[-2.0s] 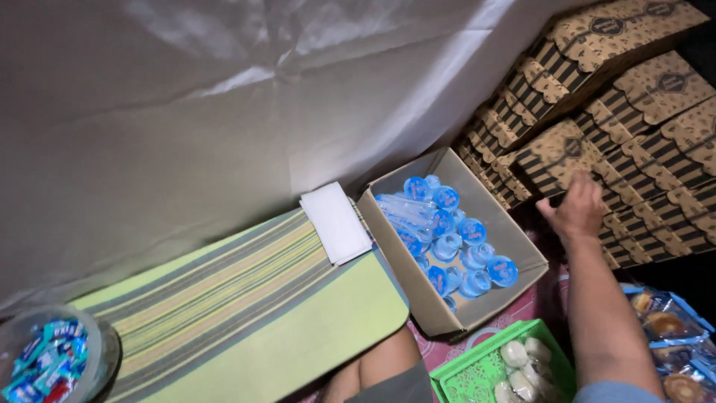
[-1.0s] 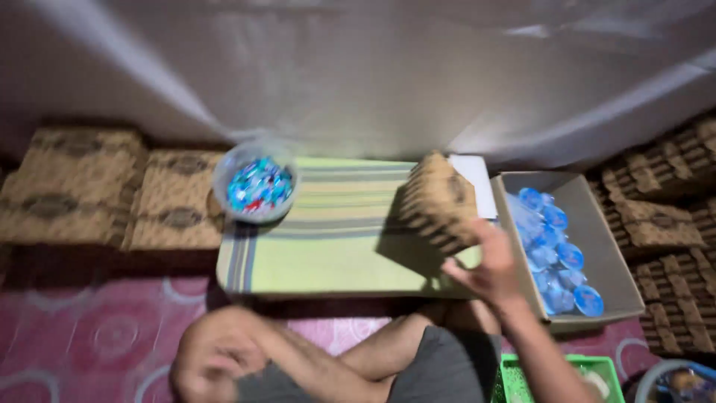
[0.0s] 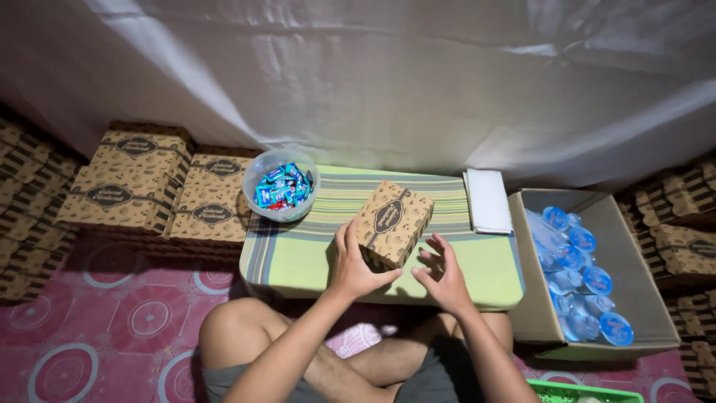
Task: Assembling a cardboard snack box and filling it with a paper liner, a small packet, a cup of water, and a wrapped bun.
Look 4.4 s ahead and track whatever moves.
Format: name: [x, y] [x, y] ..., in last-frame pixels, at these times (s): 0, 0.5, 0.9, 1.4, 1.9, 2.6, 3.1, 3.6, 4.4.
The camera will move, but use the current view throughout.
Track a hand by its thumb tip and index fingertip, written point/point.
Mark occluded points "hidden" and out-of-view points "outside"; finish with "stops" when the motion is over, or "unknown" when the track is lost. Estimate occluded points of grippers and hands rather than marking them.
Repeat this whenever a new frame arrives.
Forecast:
patterned cardboard snack box: [393, 224] [404, 239] [401, 262] [413, 242] [396, 242] [397, 236] stops
left hand: [400, 275]/[358, 218] [380, 294]/[352, 251] [379, 296]/[351, 248] [378, 311]/[361, 264] [354, 243]/[349, 241] [368, 236]/[368, 223] [369, 269]/[360, 244] [348, 299]/[344, 279] [348, 299]/[338, 284]
right hand: [414, 272]/[434, 233] [403, 297]/[444, 240] [444, 270]/[441, 253] [478, 233]/[482, 229] [434, 264]/[438, 244] [426, 238]/[434, 222] [485, 219]/[495, 209] [490, 221]/[492, 220] [499, 227]/[500, 227]

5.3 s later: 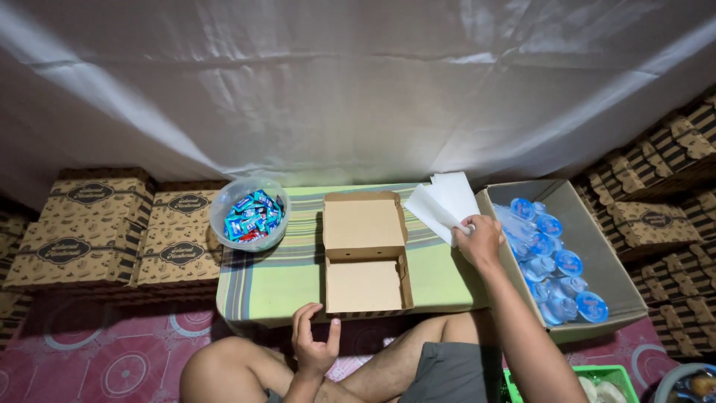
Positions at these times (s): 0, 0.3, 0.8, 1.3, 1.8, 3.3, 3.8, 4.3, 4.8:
white paper liner sheet: [453, 200] [450, 203] [464, 200] [366, 292] [363, 310] [375, 313] [358, 309] [357, 308] [374, 303]
left hand: [334, 322]/[321, 307] [333, 323]/[321, 309] [344, 333]/[336, 328] [352, 299]/[373, 293] [353, 317]/[363, 298] [344, 312]/[364, 306] [330, 313]/[360, 295] [330, 312]/[363, 291] [296, 313]/[331, 296]
right hand: [455, 232]/[463, 229] [457, 238]/[459, 225] [466, 238]/[465, 228] [377, 343]/[382, 337] [401, 312]/[395, 306] [401, 316]/[399, 293] [365, 348]/[371, 320] [378, 335]/[373, 320] [442, 287]/[439, 285]

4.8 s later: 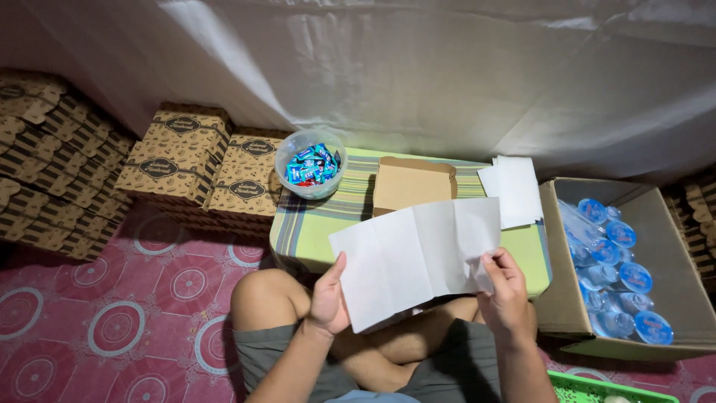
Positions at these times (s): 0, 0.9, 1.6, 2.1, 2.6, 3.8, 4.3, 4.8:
white paper liner sheet: [415, 260] [398, 290] [400, 286] [396, 285] [399, 287] [394, 293] [396, 291] [420, 304]
left hand: [341, 256]/[375, 249] [357, 266]/[386, 264] [383, 283]/[376, 270] [375, 279]/[371, 264] [376, 281]/[370, 267] [358, 296]/[354, 275] [324, 265]/[315, 234] [375, 289]/[377, 264]
right hand: [488, 261]/[485, 258] [427, 284]/[422, 262] [437, 277]/[432, 269] [439, 272]/[431, 272] [442, 273]/[432, 274] [451, 312]/[447, 284] [461, 305]/[456, 290] [437, 296]/[432, 274]

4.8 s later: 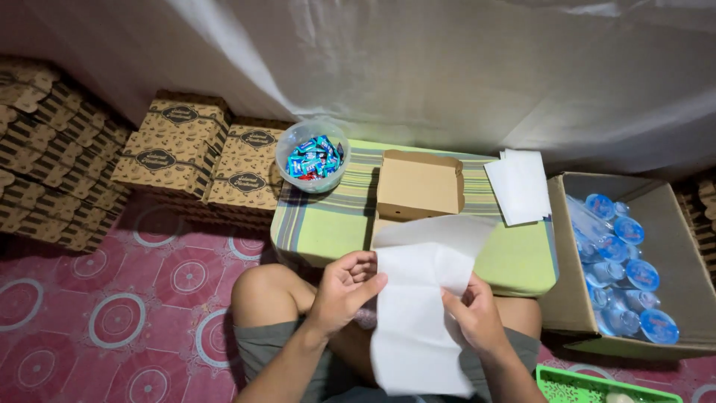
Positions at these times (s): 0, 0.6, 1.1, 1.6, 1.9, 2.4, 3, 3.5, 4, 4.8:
white paper liner sheet: [425, 302] [415, 274] [414, 287] [401, 294] [405, 267] [417, 258] [417, 258] [412, 259] [409, 263] [404, 261]
left hand: [379, 287]/[381, 260] [377, 266]/[376, 264] [379, 272]/[383, 264] [360, 297]/[380, 272] [332, 271]/[355, 244] [359, 290]/[376, 247] [374, 271]/[367, 266] [379, 271]/[369, 250] [377, 275]/[380, 262] [375, 271]/[369, 264]
right hand: [443, 294]/[437, 271] [447, 276]/[451, 249] [462, 267]/[461, 256] [456, 270]/[453, 266] [468, 257]/[463, 251] [473, 249]/[469, 241] [464, 255]/[464, 251] [466, 254]/[467, 252] [459, 259]/[461, 257] [450, 265]/[452, 263]

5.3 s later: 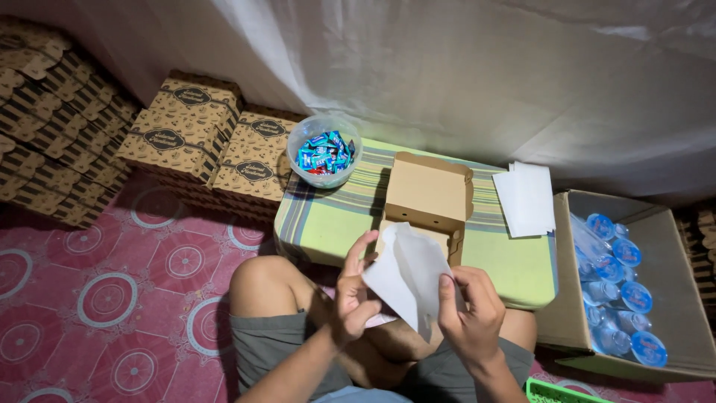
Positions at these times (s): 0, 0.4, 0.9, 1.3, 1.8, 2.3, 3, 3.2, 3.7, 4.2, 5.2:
white paper liner sheet: [409, 275] [430, 275] [435, 277] [430, 293] [435, 296] [438, 294] [438, 285] [435, 287] stops
left hand: [379, 303]/[394, 287] [389, 289]/[398, 275] [396, 285]/[391, 276] [411, 282]/[413, 235] [414, 301]/[420, 241] [410, 289]/[401, 228] [399, 269]/[397, 247] [399, 274]/[395, 241] [395, 266]/[391, 239] [391, 266]/[386, 235] [390, 266]/[384, 230]
right hand: [446, 280]/[447, 275] [460, 279]/[455, 274] [471, 272]/[468, 267] [452, 290]/[445, 285] [437, 301]/[444, 282] [446, 296]/[458, 276] [461, 286]/[462, 271] [463, 286]/[460, 274] [462, 289]/[459, 275] [464, 289]/[461, 276] [459, 286]/[466, 274]

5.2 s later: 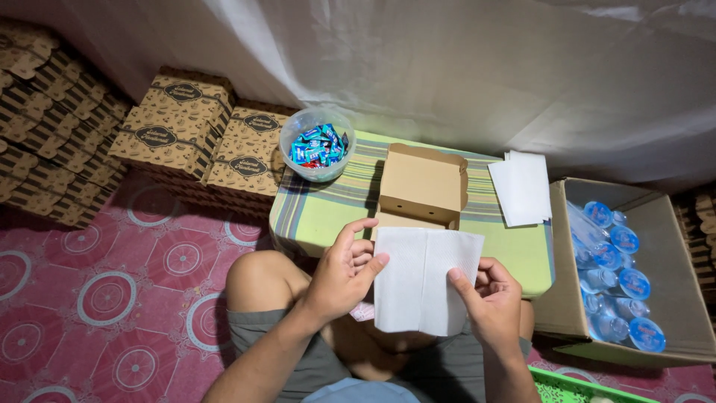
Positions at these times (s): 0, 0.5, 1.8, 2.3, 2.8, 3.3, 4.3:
white paper liner sheet: [425, 279] [424, 277] [423, 272] [420, 263] [402, 254] [407, 256] [404, 288]
left hand: [384, 259]/[377, 223] [382, 260]/[375, 221] [385, 256]/[369, 214] [387, 249]/[367, 215] [394, 253]/[376, 222] [389, 255]/[376, 224] [408, 270]/[415, 252]
right hand: [454, 277]/[460, 265] [455, 274]/[460, 263] [454, 272]/[460, 264] [453, 263]/[463, 251] [412, 274]/[416, 259] [398, 299]/[409, 256] [409, 275]/[405, 263]

